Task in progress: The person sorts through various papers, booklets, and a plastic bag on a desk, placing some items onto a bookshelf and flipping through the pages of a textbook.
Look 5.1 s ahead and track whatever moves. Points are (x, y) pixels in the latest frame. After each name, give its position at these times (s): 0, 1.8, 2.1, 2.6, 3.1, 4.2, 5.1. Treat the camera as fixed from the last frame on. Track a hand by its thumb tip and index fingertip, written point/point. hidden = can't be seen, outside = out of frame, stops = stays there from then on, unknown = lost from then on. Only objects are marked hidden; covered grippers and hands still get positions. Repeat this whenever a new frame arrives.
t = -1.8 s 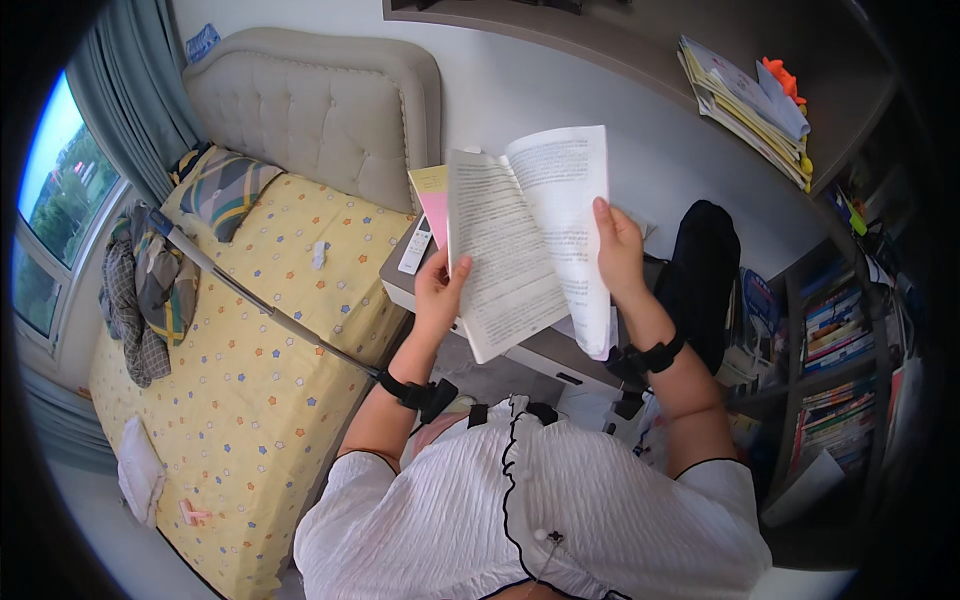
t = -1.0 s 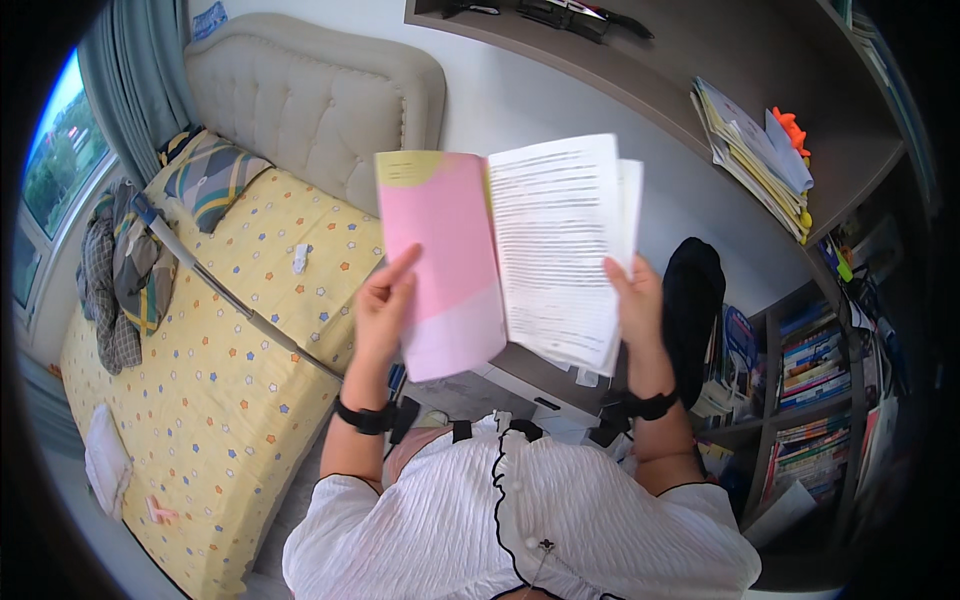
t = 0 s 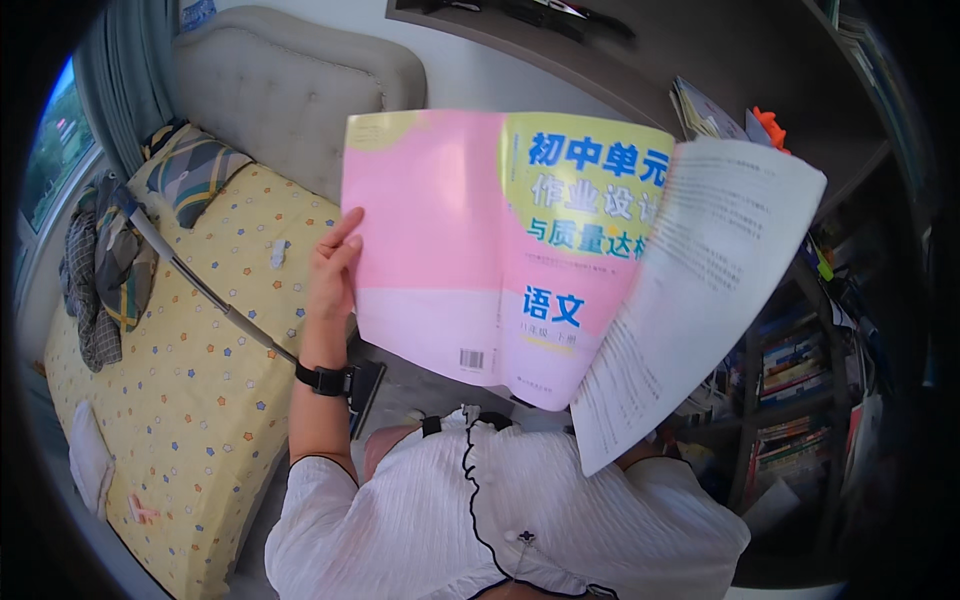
pink workbook with a blue 8: (502, 252) (417, 263) (430, 265) (442, 259) (449, 285) (408, 286) (441, 309)
left hand: (357, 238)/(359, 209) (410, 255)/(406, 233) (425, 260)/(416, 236) (319, 277)/(324, 264) (419, 270)/(438, 273) (351, 263)/(399, 251) (384, 284)/(414, 288)
right hand: (616, 241)/(590, 219) (432, 287)/(435, 249) (456, 268)/(445, 264) (572, 211)/(554, 215) (453, 257)/(452, 255) (452, 372)/(435, 318) (496, 299)/(483, 301)

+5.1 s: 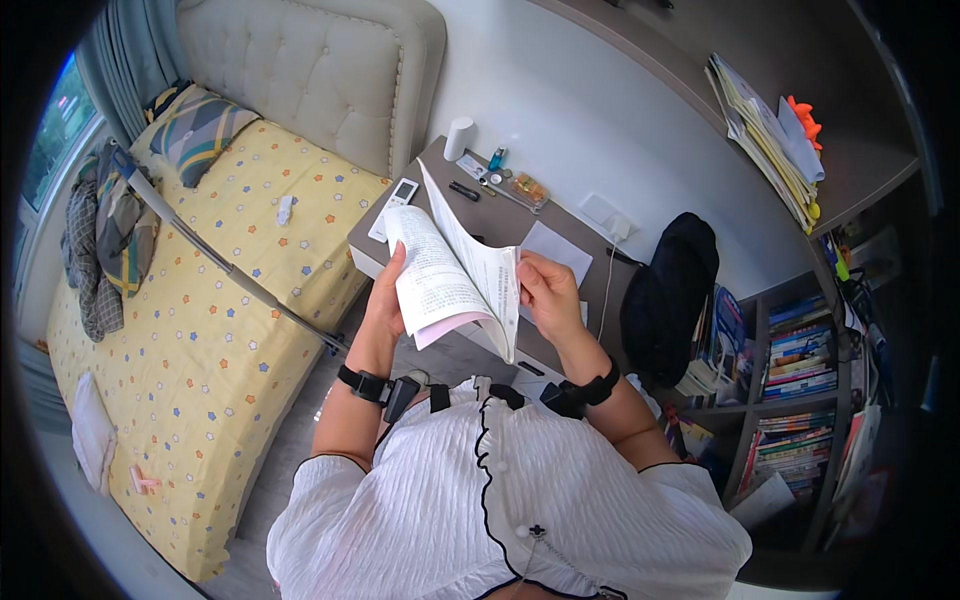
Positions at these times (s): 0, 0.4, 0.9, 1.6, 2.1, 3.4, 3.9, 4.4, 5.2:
pink workbook with a blue 8: (458, 273) (474, 263) (527, 267) (514, 266) (485, 281) (474, 300) (479, 286) (464, 278) (438, 299)
left hand: (398, 244)/(429, 249) (408, 253)/(436, 254) (407, 266)/(433, 269) (402, 297)/(408, 270) (407, 301)/(413, 290) (403, 315)/(402, 313) (442, 298)/(439, 294) (478, 293)/(468, 296) (411, 322)/(402, 322)
right hand: (519, 266)/(504, 267) (562, 249)/(547, 246) (658, 240)/(634, 243) (656, 261)/(642, 240) (582, 312)/(575, 304) (553, 337)/(553, 335) (531, 330)/(540, 303) (495, 336)/(500, 317) (542, 303)/(541, 303)

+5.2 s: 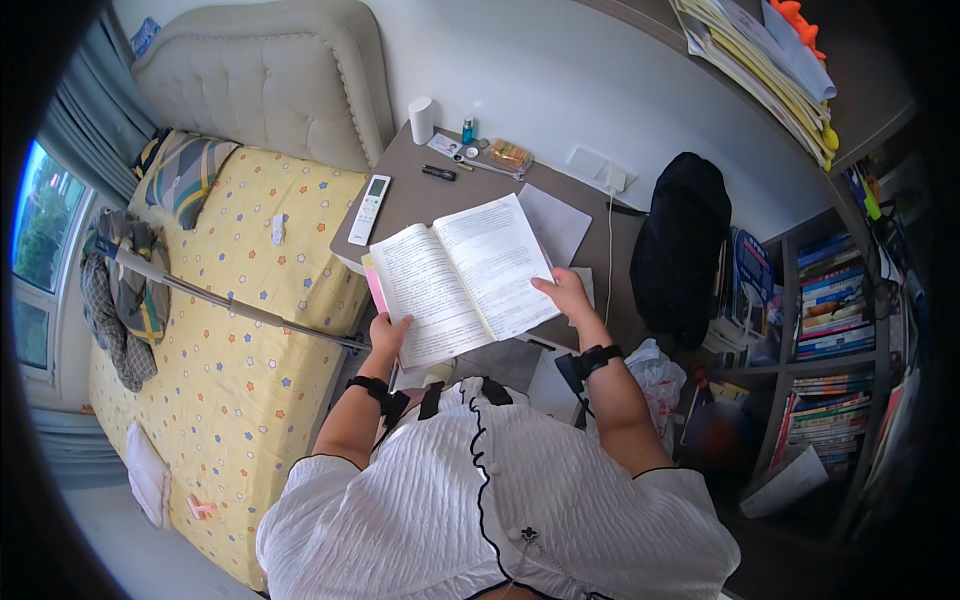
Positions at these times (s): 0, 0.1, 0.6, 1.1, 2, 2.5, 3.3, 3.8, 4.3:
pink workbook with a blue 8: (427, 292) (422, 290) (498, 298) (471, 288) (454, 276) (434, 266) (436, 263) (483, 272) (485, 282)
loose white printed booklet: (473, 274) (470, 274) (530, 202) (438, 231) (562, 230) (553, 228) stops
left hand: (407, 319)/(401, 319) (404, 315)/(396, 315) (458, 282)/(464, 253) (427, 287)/(419, 278) (409, 293)/(409, 288) (407, 297)/(407, 295) (432, 317)/(430, 308) (426, 320)/(440, 290) (423, 316)/(435, 301)
right hand: (533, 280)/(534, 279) (531, 270)/(532, 266) (524, 177)/(531, 178) (424, 221)/(433, 220) (602, 284)/(611, 281) (451, 283)/(471, 254) (454, 265)/(473, 239) (498, 265)/(492, 268) (494, 289)/(487, 283)

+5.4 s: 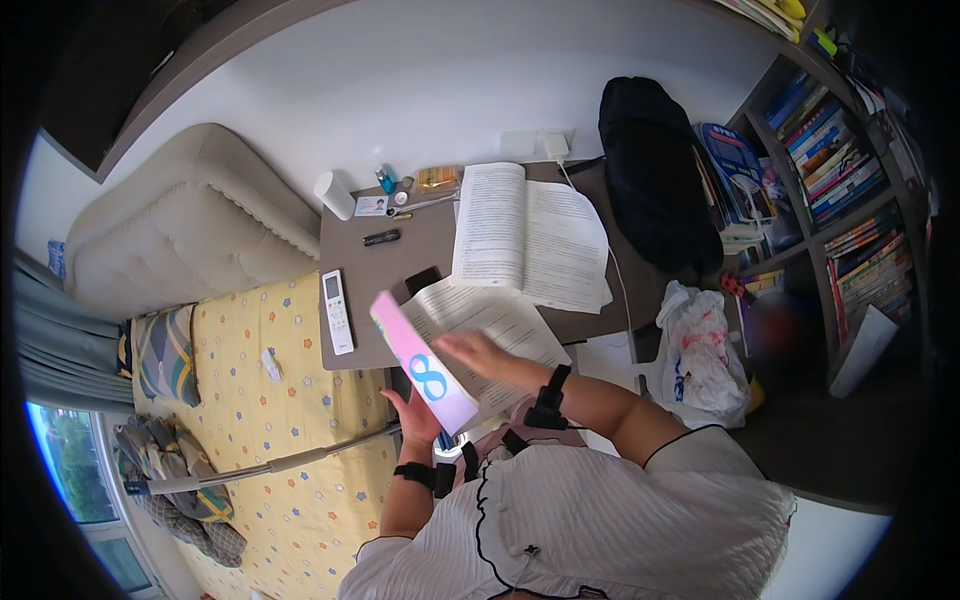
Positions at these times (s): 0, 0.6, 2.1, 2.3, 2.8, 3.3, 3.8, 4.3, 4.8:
pink workbook with a blue 8: (450, 360) (399, 384) (448, 359) (449, 359) (444, 352) (453, 357) (442, 356) (493, 293) (487, 296)
loose white printed booklet: (528, 237) (479, 308) (435, 350) (436, 350) (438, 351) hidden hidden hidden hidden
left hand: (381, 392)/(426, 368) (367, 435)/(404, 394) (389, 407)/(399, 400) (391, 398)/(397, 396) (396, 397)/(395, 394) (390, 403)/(389, 399) (378, 398)/(376, 393) (430, 324)/(427, 326) (428, 332)/(429, 331)
right hand: (442, 348)/(441, 341) (473, 361)/(448, 339) (434, 430)/(417, 418) (436, 432)/(417, 417) (485, 294)/(505, 271) (523, 310)/(535, 302) (510, 298)/(526, 298) (559, 238)/(574, 223) (472, 313)/(471, 282)

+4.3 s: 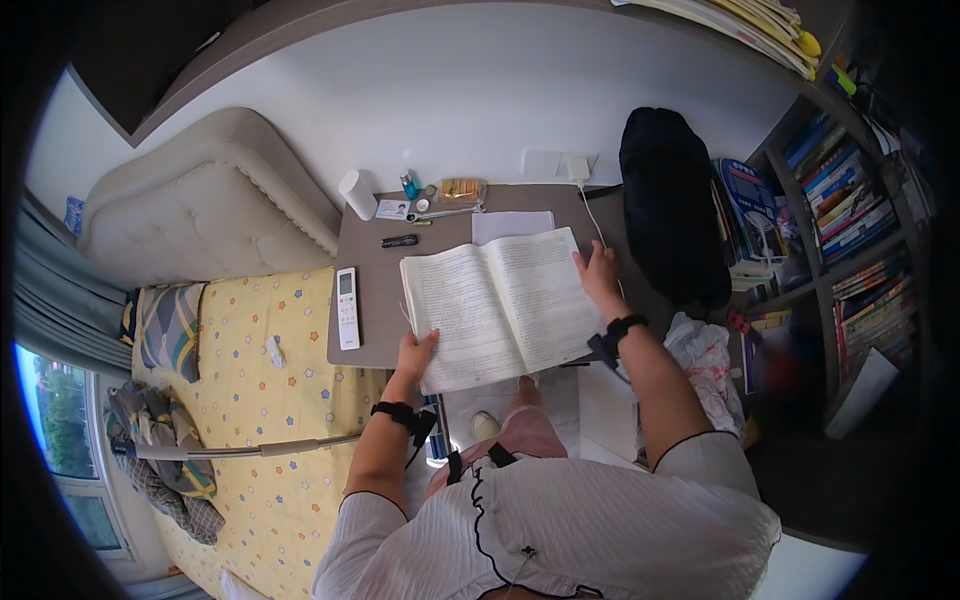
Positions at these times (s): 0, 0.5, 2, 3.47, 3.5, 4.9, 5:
pink workbook with a blue 8: (502, 307) (496, 309) (501, 310) (505, 309) (506, 309) (533, 312) (532, 311)
left hand: (437, 331)/(434, 333) (434, 338)/(435, 338) (439, 340)/(429, 341) (450, 329)/(440, 333) (453, 329)/(443, 333) (567, 320)/(552, 315) (562, 320)/(553, 313)
right hand: (573, 261)/(589, 247) (480, 325)/(482, 294) (484, 296)/(491, 267) (499, 333)/(496, 311) (500, 336)/(496, 313) (509, 358)/(513, 345) (516, 372)/(519, 358)

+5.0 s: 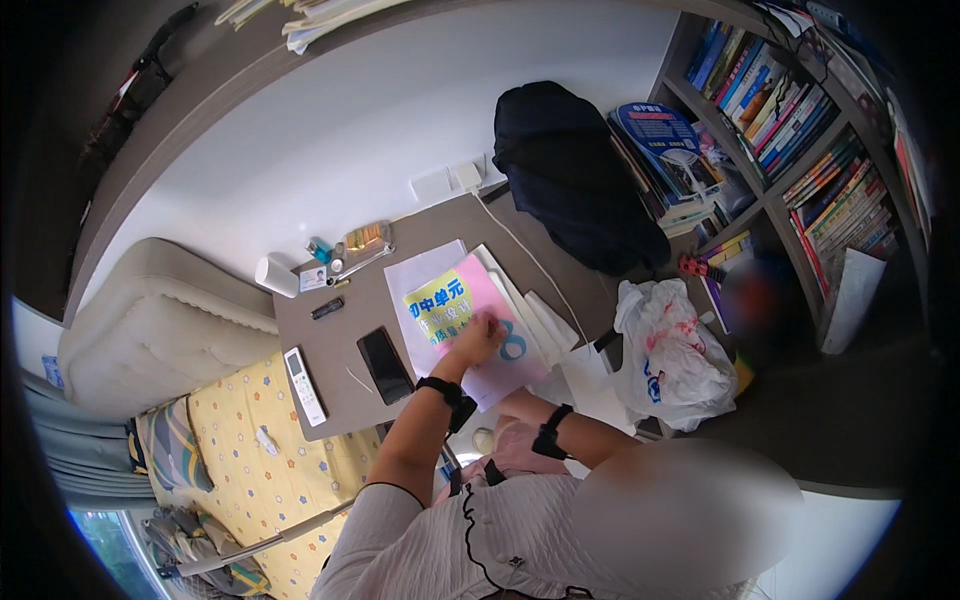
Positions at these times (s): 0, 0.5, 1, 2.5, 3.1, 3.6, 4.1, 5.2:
pink workbook with a blue 8: (474, 330) (475, 329) (473, 324) (408, 382) (356, 393) (350, 351) (351, 341) (449, 314)
left hand: (504, 330)/(494, 325) (497, 335)/(496, 323) (478, 347)/(460, 330) (399, 406)/(387, 390) (358, 416)/(335, 401) (366, 400)/(352, 378) (370, 380)/(355, 366) (436, 345)/(436, 334)
right hand: (480, 392)/(479, 378) (508, 302)/(516, 292) (492, 281)/(497, 269) (445, 338)/(434, 346) (386, 385)/(381, 366) (386, 349)/(379, 335) (403, 349)/(394, 347) (494, 330)/(494, 320)

